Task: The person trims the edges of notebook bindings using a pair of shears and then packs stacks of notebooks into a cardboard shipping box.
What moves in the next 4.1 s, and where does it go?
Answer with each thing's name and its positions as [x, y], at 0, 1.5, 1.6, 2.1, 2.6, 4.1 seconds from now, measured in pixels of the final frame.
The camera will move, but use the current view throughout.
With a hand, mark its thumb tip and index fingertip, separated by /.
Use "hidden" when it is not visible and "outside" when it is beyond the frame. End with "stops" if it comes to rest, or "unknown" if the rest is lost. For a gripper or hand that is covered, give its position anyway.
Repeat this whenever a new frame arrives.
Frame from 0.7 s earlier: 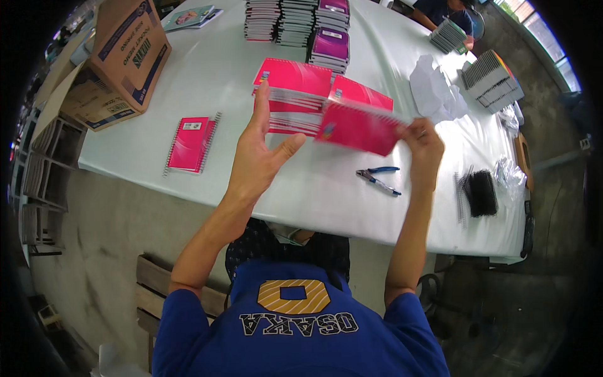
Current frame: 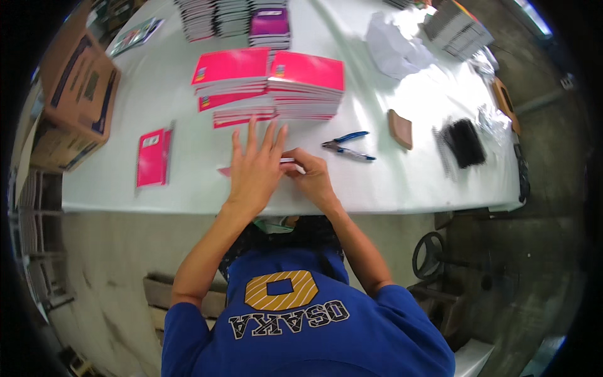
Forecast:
black spiral binding coil: hidden [312, 165] [315, 164] [333, 169] [319, 198] [302, 170]
brown rubbing pad: [400, 129] [400, 129] [400, 129] [400, 129] [398, 126] [288, 152]
left hand: [288, 169]/[282, 124] [293, 173]/[296, 138] [294, 169]/[300, 136] [293, 173]/[305, 147] [288, 192]/[305, 154] [267, 168]/[244, 108]
right hand: [282, 168]/[284, 157] [309, 171]/[303, 163] [309, 170]/[304, 162] [306, 168]/[307, 159] [398, 144]/[389, 118] [314, 146]/[281, 140]

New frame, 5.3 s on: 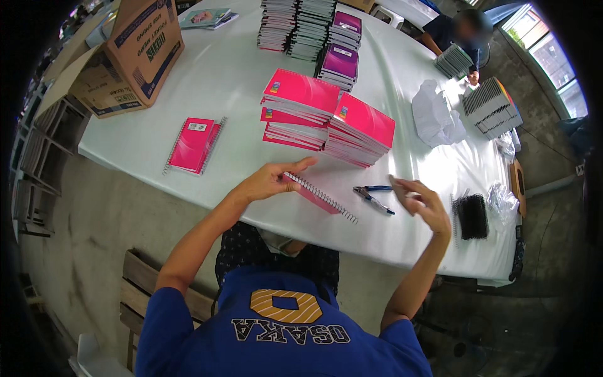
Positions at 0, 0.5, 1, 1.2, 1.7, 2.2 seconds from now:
pink notebook: [314, 195] [309, 190] [306, 169] [301, 171] [300, 169] [195, 135]
black spiral binding coil: [321, 196] [327, 192] [310, 172] [312, 177] [311, 173] [210, 131]
blue-handled cutting pliers: [373, 196] [373, 196] [374, 196] [352, 203] [312, 212] [375, 192]
brown rubbing pad: [402, 195] [426, 204] stops
left hand: [303, 192]/[314, 161] [302, 196]/[314, 173] [303, 190]/[304, 158] [305, 194]/[308, 167] [302, 192]/[308, 164] [198, 163]/[205, 131]
right hand: [403, 204]/[398, 182] [308, 193]/[308, 181] [373, 197]/[379, 188] [347, 208]/[356, 196] [312, 216]/[313, 209] [375, 189]/[380, 179]

